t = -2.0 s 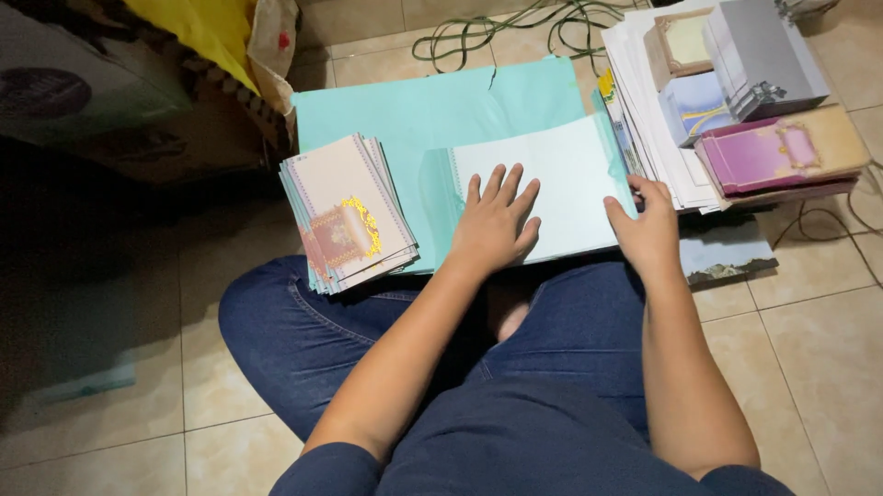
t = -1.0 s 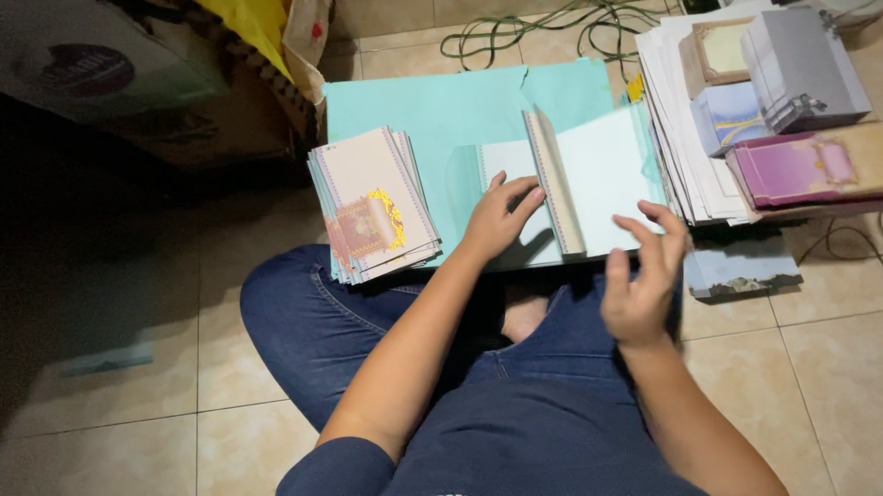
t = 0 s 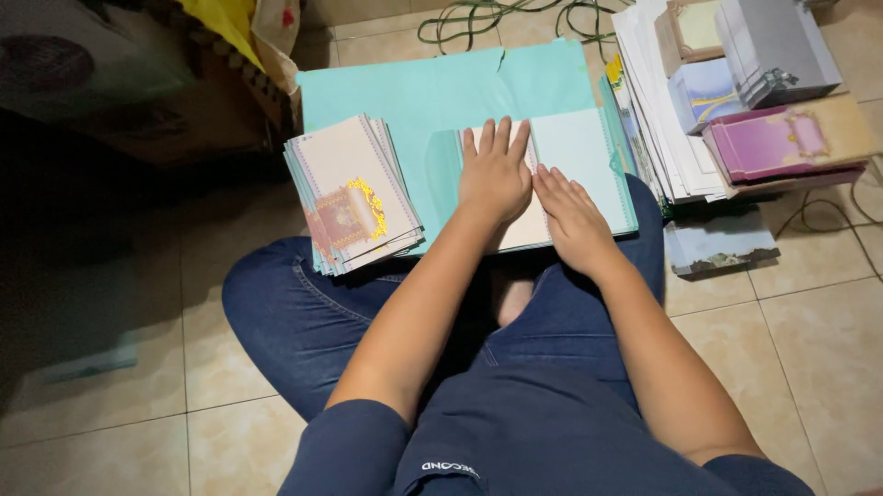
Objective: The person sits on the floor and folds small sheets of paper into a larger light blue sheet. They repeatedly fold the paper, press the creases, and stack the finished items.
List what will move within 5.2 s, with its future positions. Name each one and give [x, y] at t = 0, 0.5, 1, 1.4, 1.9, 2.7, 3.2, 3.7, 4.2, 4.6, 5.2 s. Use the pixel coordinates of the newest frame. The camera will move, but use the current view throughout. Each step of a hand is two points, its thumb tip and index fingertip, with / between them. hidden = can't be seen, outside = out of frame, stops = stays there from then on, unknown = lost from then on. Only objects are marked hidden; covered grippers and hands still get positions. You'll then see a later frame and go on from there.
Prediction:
left hand: [523, 161]/[527, 128] [520, 153]/[519, 122] [524, 155]/[515, 124] [519, 149]/[515, 120] [519, 152]/[515, 122] [519, 149]/[510, 120] [523, 148]/[517, 119] [524, 145]/[526, 115] [522, 142]/[529, 119] [519, 142]/[527, 119] [509, 143]/[522, 122]
right hand: [549, 209]/[533, 178] [545, 180]/[530, 148] [543, 219]/[545, 189] [539, 201]/[537, 165] [532, 167]/[531, 131] [532, 172]/[534, 135] [534, 158]/[531, 125] [554, 217]/[538, 181] [549, 214]/[538, 179] [542, 169]/[535, 138] [544, 227]/[549, 198]

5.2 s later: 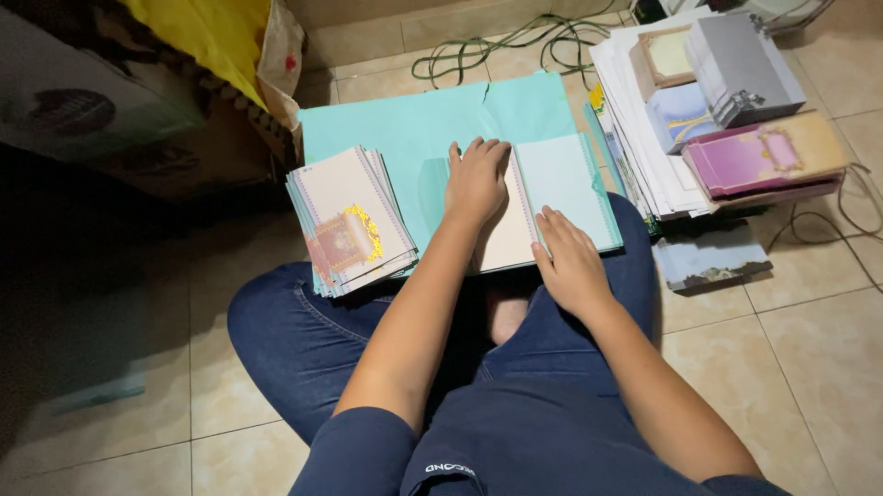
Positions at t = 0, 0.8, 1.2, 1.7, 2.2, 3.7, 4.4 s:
teal and cream invitation card: [524, 203] [519, 192] [512, 162] [494, 217] [477, 219] [482, 216] [473, 212]
left hand: [497, 166]/[509, 146] [533, 180]/[568, 154] [454, 169]/[455, 160] [500, 202]/[496, 172] [498, 206]/[498, 177] [497, 204]/[490, 180] [498, 206]/[493, 172]
right hand: [533, 243]/[537, 216] [541, 224]/[543, 214] [551, 199]/[604, 153] [529, 222]/[528, 198] [529, 237]/[505, 210] [510, 193]/[494, 160] [506, 204]/[496, 171]

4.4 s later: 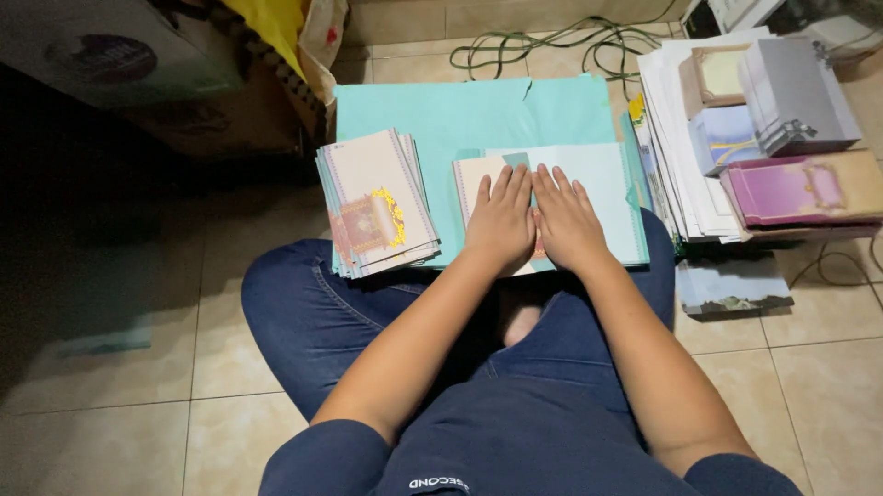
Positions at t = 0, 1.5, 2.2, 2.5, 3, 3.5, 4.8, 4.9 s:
right hand: [539, 210]/[533, 176] [552, 232]/[538, 198] [555, 243]/[545, 211] [548, 214]/[537, 185] [556, 247]/[547, 211] [553, 232]/[543, 197] [557, 240]/[569, 196] [568, 230]/[568, 200]

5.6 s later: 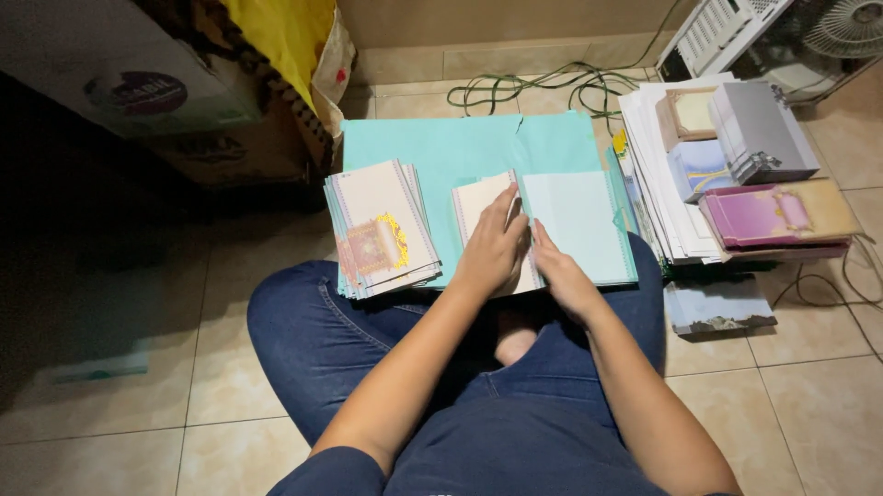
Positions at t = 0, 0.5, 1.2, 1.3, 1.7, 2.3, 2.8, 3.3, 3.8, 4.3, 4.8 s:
teal and cream invitation card: [497, 233] [496, 240] [499, 240] [499, 240] [501, 237] [498, 237] [497, 239] [500, 236] [496, 237] [485, 235] [371, 222]
left hand: [525, 231]/[524, 218] [517, 229]/[514, 195] [518, 219]/[514, 187] [518, 219]/[514, 188] [514, 213]/[505, 181] [514, 211]/[505, 182] [515, 219]/[511, 189] [518, 216]/[506, 185] [528, 253]/[517, 219] [509, 275]/[531, 239] [369, 262]/[358, 266]
right hand: [534, 251]/[523, 234] [539, 276]/[528, 244] [543, 259]/[530, 229] [536, 237]/[526, 209] [542, 256]/[530, 229] [533, 237]/[521, 210] [524, 205]/[515, 180] [536, 248]/[525, 221] [539, 256]/[526, 229] [555, 230]/[536, 230] [547, 236]/[539, 228]

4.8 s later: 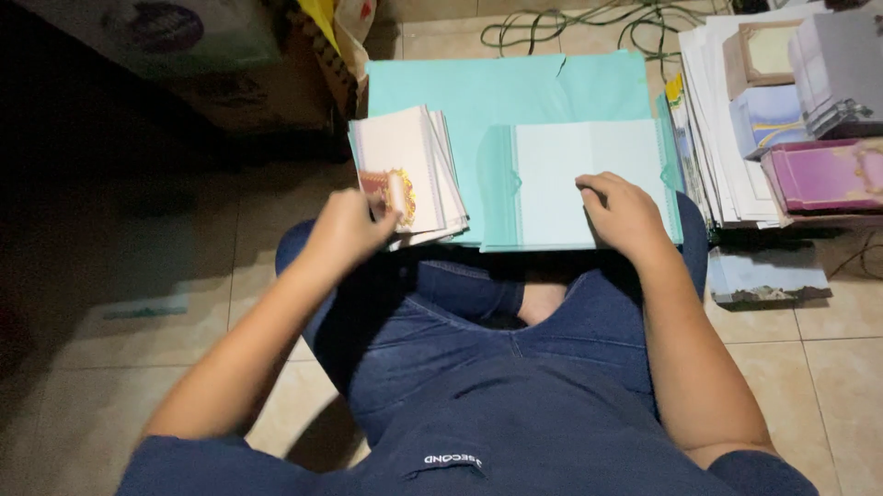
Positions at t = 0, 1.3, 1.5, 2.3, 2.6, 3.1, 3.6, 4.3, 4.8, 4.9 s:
teal and cream invitation card: [396, 172] [403, 155] stops
teal and cream invitation card: [579, 185] [579, 185] [589, 180] [585, 177] [605, 173] [618, 175] [589, 185] [588, 176] stops
left hand: [395, 216]/[383, 219] [530, 175]/[527, 161] [577, 196]/[576, 172] [579, 182]/[581, 178] [601, 184]/[600, 174] [598, 182]/[593, 168] [559, 165]/[555, 132] [580, 155]/[581, 131] [580, 145]/[579, 120] [582, 145]/[582, 116]
right hand: [587, 192]/[577, 183] [577, 208]/[578, 186] [661, 195]/[676, 179] [584, 238]/[591, 193] [611, 231]/[620, 190] [660, 199]/[666, 171] [598, 214]/[588, 186] [596, 207]/[595, 180] [597, 193]/[586, 159] [600, 211]/[589, 177]

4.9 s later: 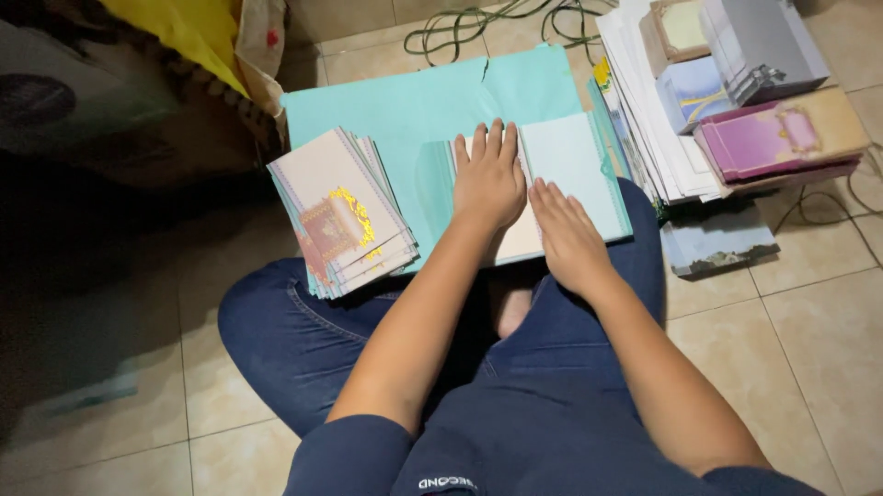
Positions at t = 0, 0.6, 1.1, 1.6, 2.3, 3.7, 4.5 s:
left hand: [516, 160]/[512, 129] [515, 156]/[508, 126] [515, 157]/[515, 127] [531, 201]/[538, 166] [521, 169]/[520, 134] [511, 163]/[507, 130] [487, 159]/[488, 115]
right hand: [545, 223]/[529, 190] [542, 216]/[526, 182] [530, 175]/[521, 144] [542, 216]/[536, 182] [539, 204]/[532, 172] [533, 166]/[514, 137] [540, 219]/[543, 201]

